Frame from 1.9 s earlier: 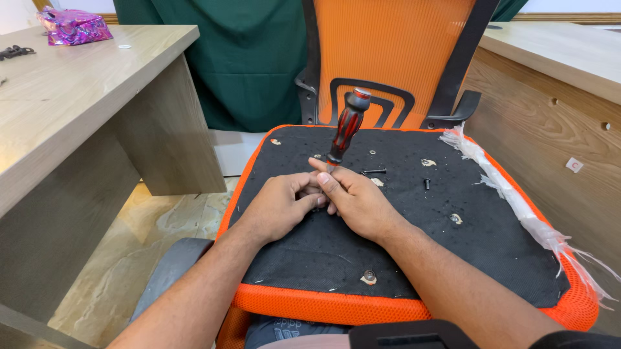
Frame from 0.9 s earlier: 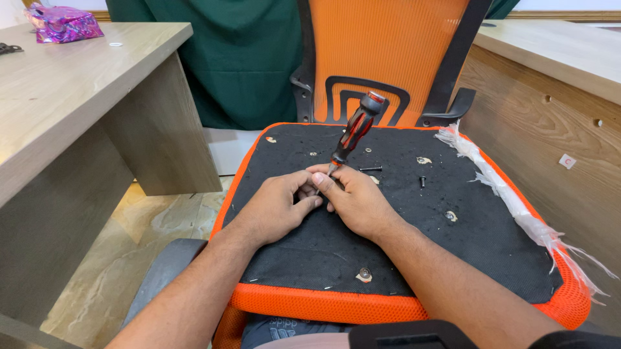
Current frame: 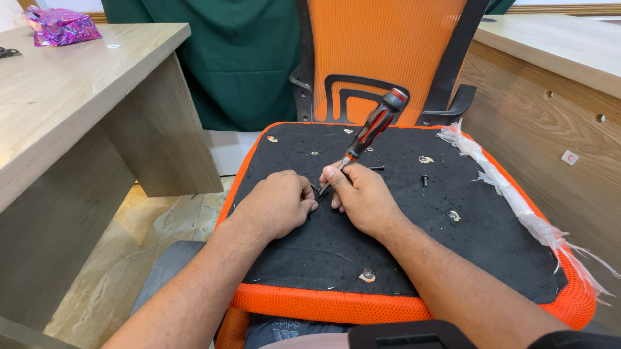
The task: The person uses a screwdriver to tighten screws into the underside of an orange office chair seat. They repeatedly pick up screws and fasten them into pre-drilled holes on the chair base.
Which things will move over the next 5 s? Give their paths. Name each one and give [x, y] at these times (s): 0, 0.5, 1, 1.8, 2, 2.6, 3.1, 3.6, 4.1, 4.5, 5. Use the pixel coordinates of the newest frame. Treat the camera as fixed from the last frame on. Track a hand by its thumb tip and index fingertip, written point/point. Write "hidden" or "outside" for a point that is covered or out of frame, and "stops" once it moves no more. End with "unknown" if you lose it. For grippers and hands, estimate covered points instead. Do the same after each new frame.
red and black screwdriver: [368, 135] [349, 134] [339, 137] [329, 127] [327, 134] [323, 126] [333, 132] [317, 126] [320, 125] stops
left hand: [314, 206]/[304, 207] [315, 204]/[305, 203] [312, 202]/[305, 203] [314, 196]/[310, 193] [313, 197]/[312, 188] [315, 185]/[318, 162] [319, 189]/[314, 185] [315, 190]/[313, 163] [315, 187]/[317, 159] [315, 184]/[312, 159] [322, 189]/[318, 163]
right hand: [327, 169]/[324, 184] [316, 176]/[319, 185] [310, 178]/[311, 188] [313, 177]/[314, 174] [313, 179]/[313, 176] [314, 175]/[310, 174] [318, 173]/[314, 173] [314, 176]/[308, 173] [314, 176]/[311, 180] stops

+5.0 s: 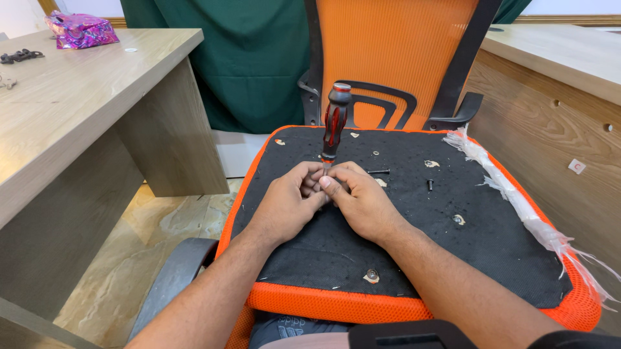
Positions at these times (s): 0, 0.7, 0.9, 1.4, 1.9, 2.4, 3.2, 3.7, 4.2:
red and black screwdriver: [332, 132] [341, 133] [338, 131] [346, 147] [356, 151] [368, 153] [363, 132] [371, 129] [372, 132]
left hand: [330, 195]/[326, 170] [329, 196]/[325, 173] [330, 197]/[324, 174] [329, 197]/[323, 177] [325, 189]/[330, 183] [327, 209]/[329, 202] [321, 205]/[322, 194] [327, 215]/[318, 192] [320, 215]/[319, 194]
right hand: [325, 181]/[320, 183] [324, 181]/[322, 189] [325, 182]/[318, 183] [322, 184]/[318, 190] [329, 174]/[326, 190] [357, 165]/[348, 174] [336, 177]/[340, 181] [342, 175]/[344, 178] [343, 174]/[346, 178]

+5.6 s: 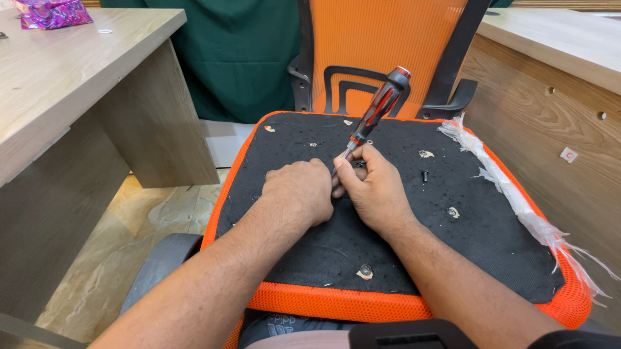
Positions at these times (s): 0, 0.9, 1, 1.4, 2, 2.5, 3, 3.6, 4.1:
red and black screwdriver: [372, 117] [444, 112] [454, 117] [473, 125] [509, 133] [505, 133] [505, 132] [491, 129] [481, 135]
left hand: [317, 207]/[311, 184] [360, 210]/[364, 197] [378, 211]/[377, 196] [436, 216]/[429, 199] [443, 226]/[437, 205] [450, 208]/[439, 205] [457, 191]/[459, 188] [462, 196]/[455, 192] [460, 196]/[460, 190]
right hand: [338, 163]/[341, 165] [403, 149]/[403, 153] [421, 157]/[419, 161] [449, 169]/[441, 172] [466, 177]/[463, 173] [467, 181]/[462, 177] [464, 179]/[458, 179] [467, 169]/[450, 172] [463, 162]/[451, 149]

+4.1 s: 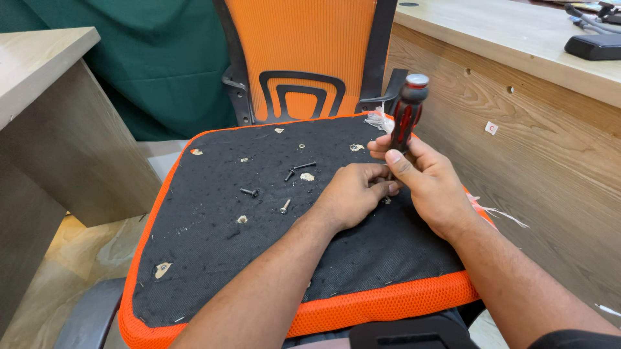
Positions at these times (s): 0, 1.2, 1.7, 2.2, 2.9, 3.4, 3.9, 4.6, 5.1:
red and black screwdriver: [404, 126] [415, 122] [419, 122] [401, 125] [421, 123] [411, 120] [405, 122] [427, 124] [426, 124]
left hand: [397, 186]/[398, 180] [395, 190]/[392, 184] [400, 194]/[384, 186] [394, 197]/[391, 192] [393, 197]/[393, 187] [393, 198]/[383, 190] [392, 194]/[391, 188] [401, 190]/[389, 186] [398, 189]/[395, 179]
right hand: [392, 154]/[381, 142] [414, 141]/[400, 135] [401, 148]/[401, 135] [400, 153]/[388, 143] [398, 171]/[397, 169] [391, 173]/[387, 175] [390, 174]/[385, 179] [393, 171]/[384, 164] [393, 175]/[383, 160]

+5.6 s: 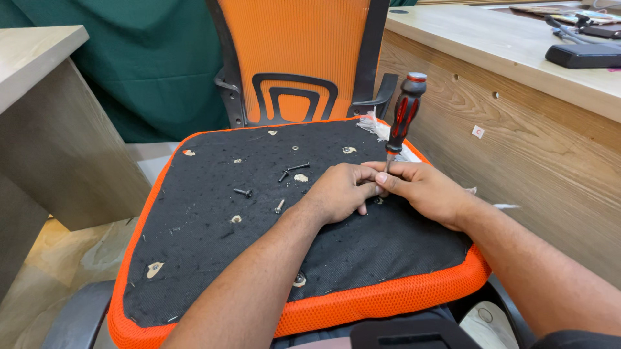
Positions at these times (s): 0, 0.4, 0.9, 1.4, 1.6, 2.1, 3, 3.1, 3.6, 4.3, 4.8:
red and black screwdriver: [401, 124] [406, 123] [416, 124] [403, 123] [409, 124] [402, 123] [393, 120] [398, 122] [405, 121] stops
left hand: [385, 186]/[387, 187] [388, 192]/[381, 186] [388, 196]/[375, 194] [385, 191]/[385, 179] [391, 193]/[375, 186] [387, 191]/[379, 190] [386, 188]/[384, 189] [385, 189]/[378, 190] [388, 190]/[379, 185] [387, 193]/[381, 181] [385, 194]/[382, 194]
right hand: [376, 176]/[360, 170] [380, 172]/[370, 166] [384, 171]/[370, 164] [379, 174]/[366, 170] [382, 172]/[379, 169] [381, 172]/[372, 162] [378, 176]/[370, 167] [378, 174]/[371, 166] [380, 170]/[371, 164] [381, 170]/[372, 166] [381, 173]/[373, 169]

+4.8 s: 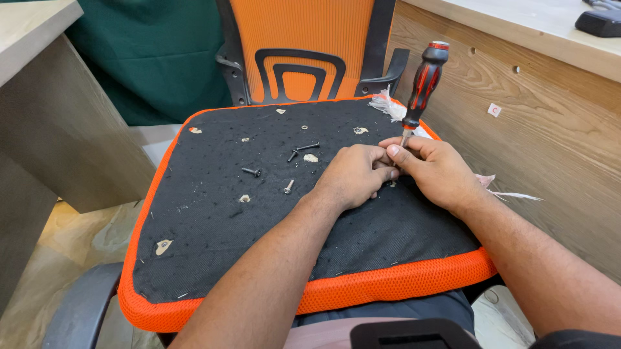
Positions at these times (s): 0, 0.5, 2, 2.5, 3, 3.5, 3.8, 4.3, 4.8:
red and black screwdriver: [419, 98] [423, 100] [427, 101] [429, 102] [431, 103] [410, 99] [419, 98] [405, 96] [414, 99]
right hand: [392, 152]/[384, 149] [390, 153]/[379, 147] [394, 150]/[382, 144] [391, 148]/[379, 141] [400, 148]/[405, 152] [398, 147]/[386, 146] [401, 143]/[383, 145] [396, 147]/[384, 147] [396, 147]/[383, 146]

